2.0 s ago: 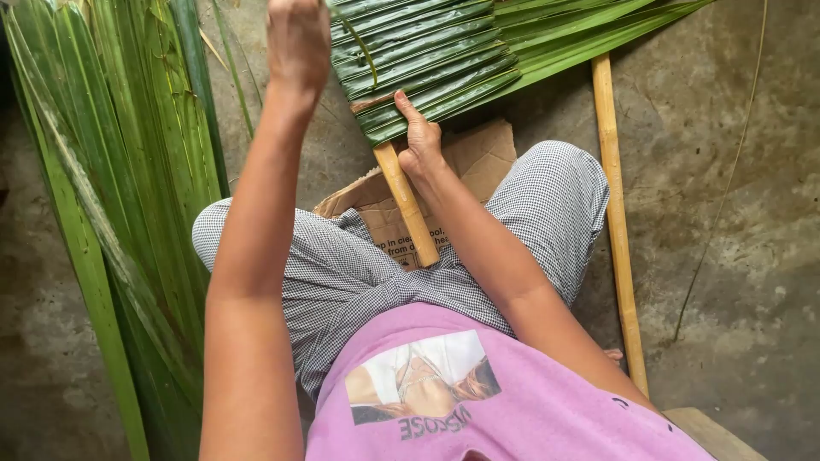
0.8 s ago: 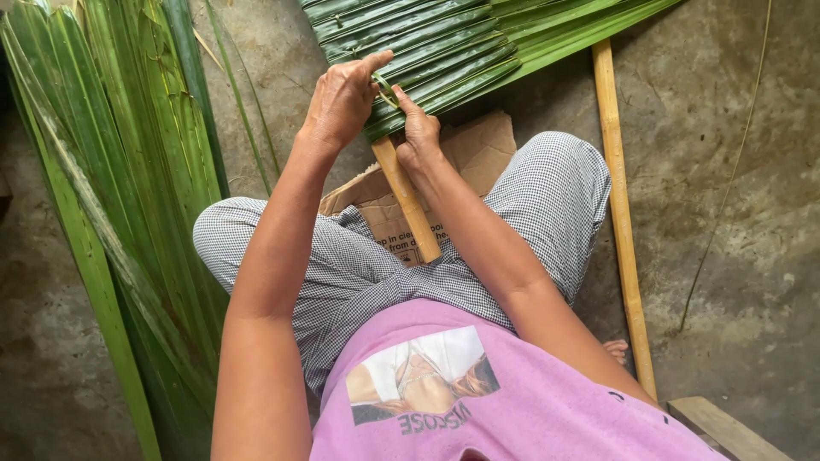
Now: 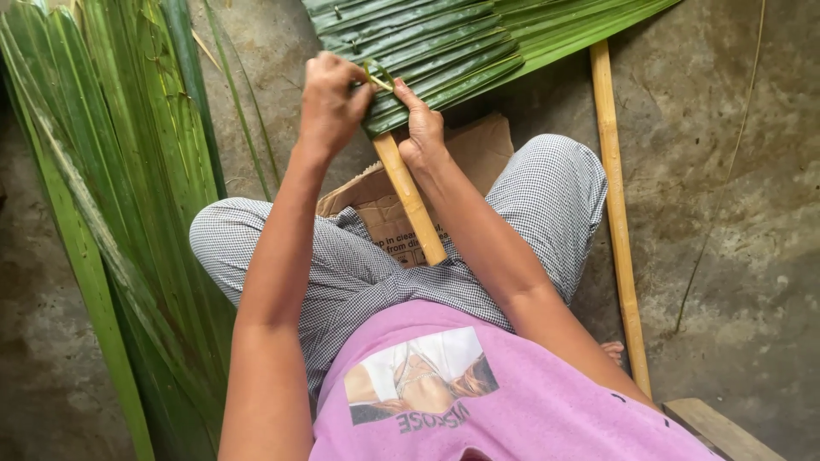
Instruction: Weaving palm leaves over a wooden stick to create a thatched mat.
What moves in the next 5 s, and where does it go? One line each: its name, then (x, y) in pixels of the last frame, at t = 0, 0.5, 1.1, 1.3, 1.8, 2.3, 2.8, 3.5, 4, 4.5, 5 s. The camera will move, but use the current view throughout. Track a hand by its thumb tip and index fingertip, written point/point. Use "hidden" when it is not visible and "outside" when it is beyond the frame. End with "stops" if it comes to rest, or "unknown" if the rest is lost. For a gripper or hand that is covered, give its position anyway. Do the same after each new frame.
thin green stitching strip: (378, 77) (377, 55) (358, 124) (365, 125) (354, 122) (341, 118) (327, 114) hidden hidden hidden hidden
left hand: (369, 86)/(362, 85) (377, 103)/(373, 85) (359, 127)/(363, 117) (365, 130)/(367, 115) (393, 126)/(391, 106) (372, 135)/(377, 127) (325, 118)/(328, 107) (384, 124)/(378, 105) (384, 121)/(378, 105) (390, 120)/(384, 103) (390, 111)/(389, 101)
right hand: (398, 87)/(396, 84) (402, 73)/(399, 81) (407, 62)/(403, 70) (408, 63)/(403, 72) (402, 62)/(398, 63) (408, 55)/(404, 60) (399, 63)/(396, 66) (403, 67)/(400, 74) (405, 69)/(404, 77) stops

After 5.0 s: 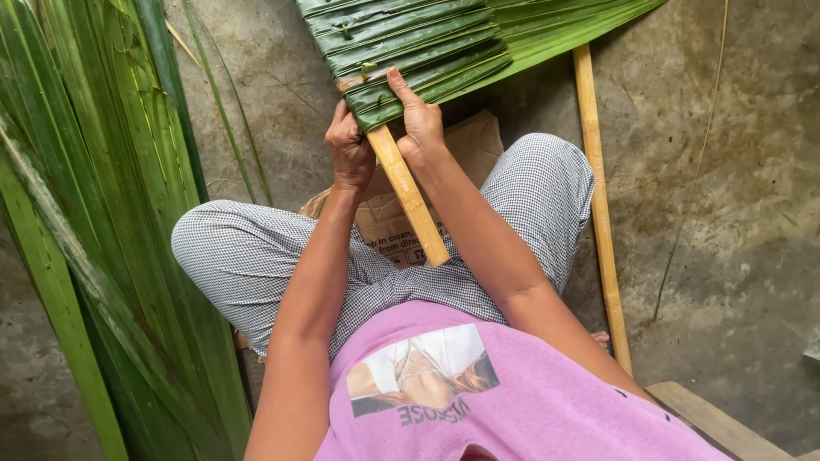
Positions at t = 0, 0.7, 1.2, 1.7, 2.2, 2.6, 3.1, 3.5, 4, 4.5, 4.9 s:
palm thatch mat on a wooden stick: (414, 46) (409, 47) (400, 46) (403, 52) (398, 55) (397, 52) (395, 51) (399, 44) (390, 49) stops
thin green stitching strip: hidden (368, 87) (346, 89) (374, 133) (381, 155) (381, 155) (373, 136) (365, 121) stops
left hand: (382, 116)/(381, 105) (388, 92)/(384, 93) (351, 92)/(371, 89) (398, 140)/(406, 139) (418, 182)/(426, 182) (420, 183)/(429, 182) (394, 172)/(404, 152) (330, 134)/(330, 115) (328, 132)/(325, 123) (119, 223)/(109, 217) (124, 242)/(127, 239)
right hand: (395, 75)/(394, 86) (385, 83)/(396, 100) (374, 87)/(380, 110) (379, 84)/(345, 122) (377, 87)/(346, 121) (374, 92)/(353, 122) (375, 81)/(341, 123) (373, 77)/(350, 110) (378, 113)/(393, 124) (418, 140)/(413, 130) (418, 136)/(410, 131)

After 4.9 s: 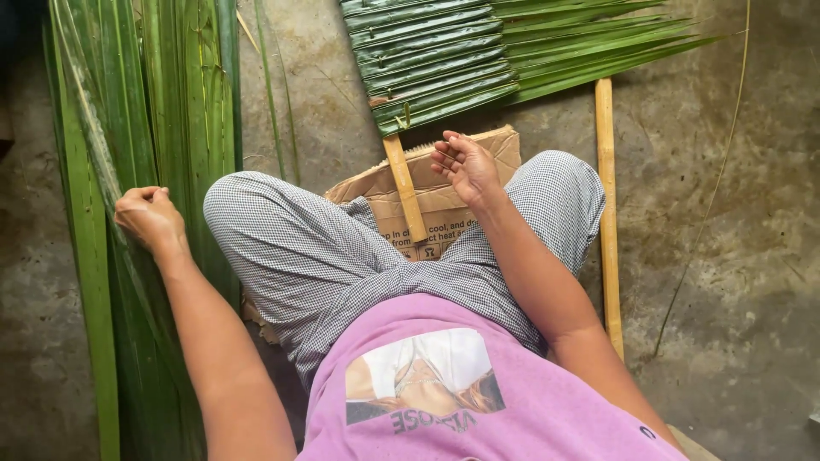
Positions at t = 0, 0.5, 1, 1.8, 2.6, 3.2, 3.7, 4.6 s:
bunch of long green palm leaves: hidden hidden hidden hidden (199, 140) (200, 137) (195, 146) (169, 131)
left hand: (158, 196)/(161, 193) (220, 173)/(195, 169) (226, 179)/(196, 173) (169, 173)/(153, 162) (223, 154)/(187, 134) (231, 147)/(190, 137) (193, 148)/(182, 142) (160, 101)/(166, 101)

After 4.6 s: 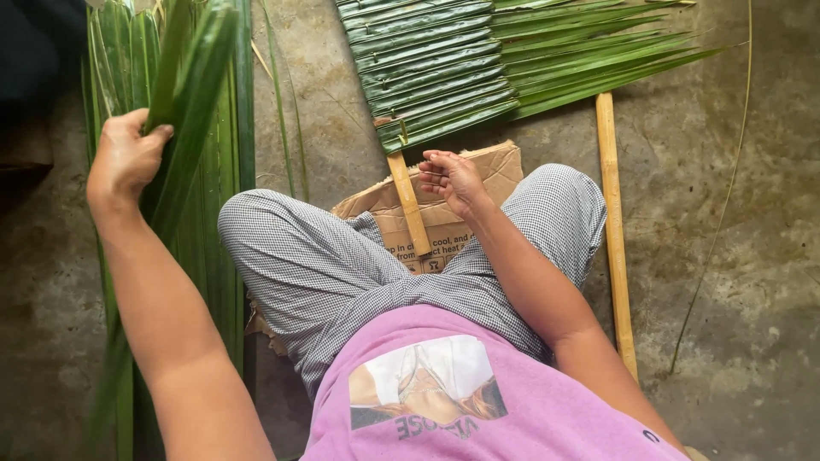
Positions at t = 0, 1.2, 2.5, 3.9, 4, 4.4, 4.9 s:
bunch of long green palm leaves: (173, 160) (300, 166) (287, 165) (288, 156) (288, 156) (285, 161) (286, 164)
left hand: (164, 132)/(169, 132) (392, 152)/(393, 150) (360, 150)/(347, 144) (367, 138)/(358, 123) (367, 138)/(359, 124) (372, 147)/(361, 136) (381, 125)/(373, 134)
right hand: (434, 158)/(427, 154) (414, 161)/(399, 144) (422, 148)/(424, 156) (428, 132)/(422, 138) (429, 131)/(422, 139) (429, 133)/(426, 143) (427, 138)/(428, 149)

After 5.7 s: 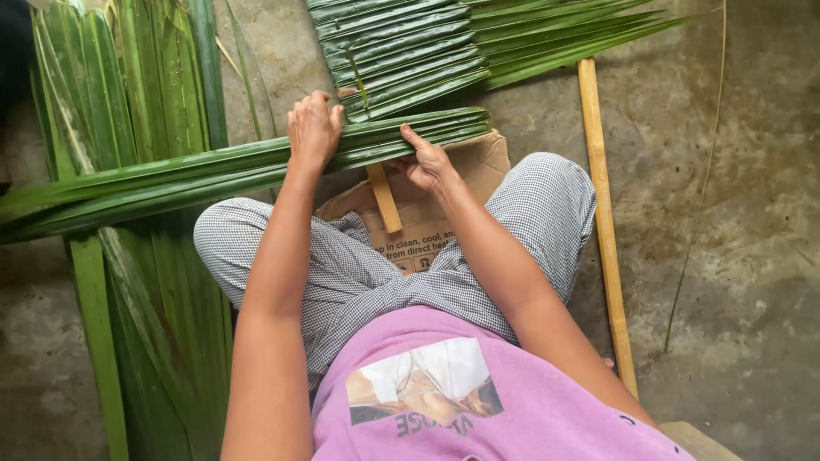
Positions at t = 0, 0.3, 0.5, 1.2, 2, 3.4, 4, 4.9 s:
palm thatch mat on a wooden stick: (404, 49) (407, 51) (412, 58) (407, 64) (415, 34) (444, 14) stops
bunch of long green palm leaves: (263, 164) (264, 157) (266, 161) (269, 167) (288, 167) (304, 156) stops
left hand: (339, 108)/(328, 100) (340, 133)/(327, 109) (373, 147)/(348, 117) (370, 161)/(351, 126) (376, 169)/(360, 129) stops
right hand: (404, 124)/(401, 127) (408, 116)/(402, 119) (414, 115)/(408, 119) (420, 106)/(420, 112) (395, 141)/(400, 141) (390, 127)/(393, 140) (390, 130)/(385, 137) (397, 124)/(391, 144)

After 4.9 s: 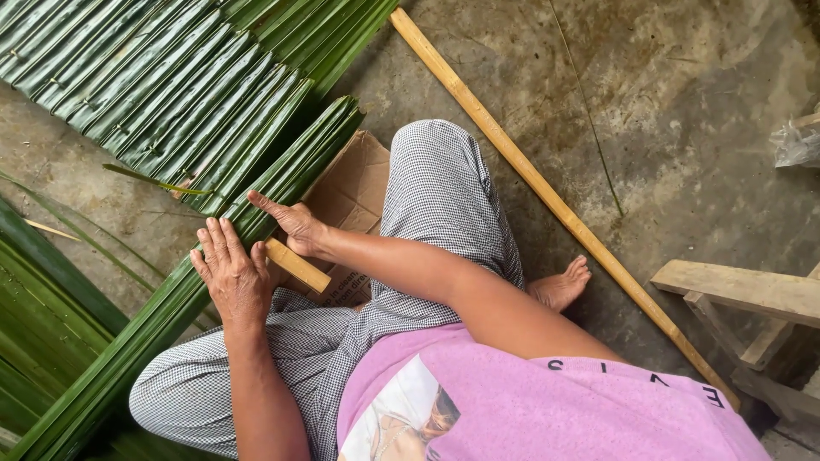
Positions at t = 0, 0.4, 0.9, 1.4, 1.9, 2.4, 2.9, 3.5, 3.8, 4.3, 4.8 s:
palm thatch mat on a wooden stick: (195, 95) (197, 97) (198, 98) (197, 98) (209, 107) (215, 113) (220, 115) (236, 121) (232, 125) (234, 127) (225, 135)
bunch of long green palm leaves: (186, 284) (186, 287) (189, 287) (188, 287) (186, 292) (186, 296) (189, 297) (191, 296) (189, 296) (199, 298) (190, 262)
left hand: (264, 242)/(223, 219) (265, 242)/(225, 219) (267, 244)/(227, 221) (268, 243)/(225, 220) (269, 240)/(228, 216) (269, 241)/(226, 221) (265, 241)/(223, 222) (224, 246)/(213, 242) (224, 240)/(217, 250) (255, 201)/(251, 230) (238, 200)/(242, 208)
right hand: (253, 195)/(266, 210) (245, 197)/(262, 211) (248, 200)/(261, 211) (248, 197)/(260, 208) (259, 199)/(270, 204) (260, 189)/(286, 205) (262, 196)/(270, 206) (274, 192)/(283, 197) (264, 194)/(282, 198) (264, 192)/(282, 196) (261, 179)/(280, 189)

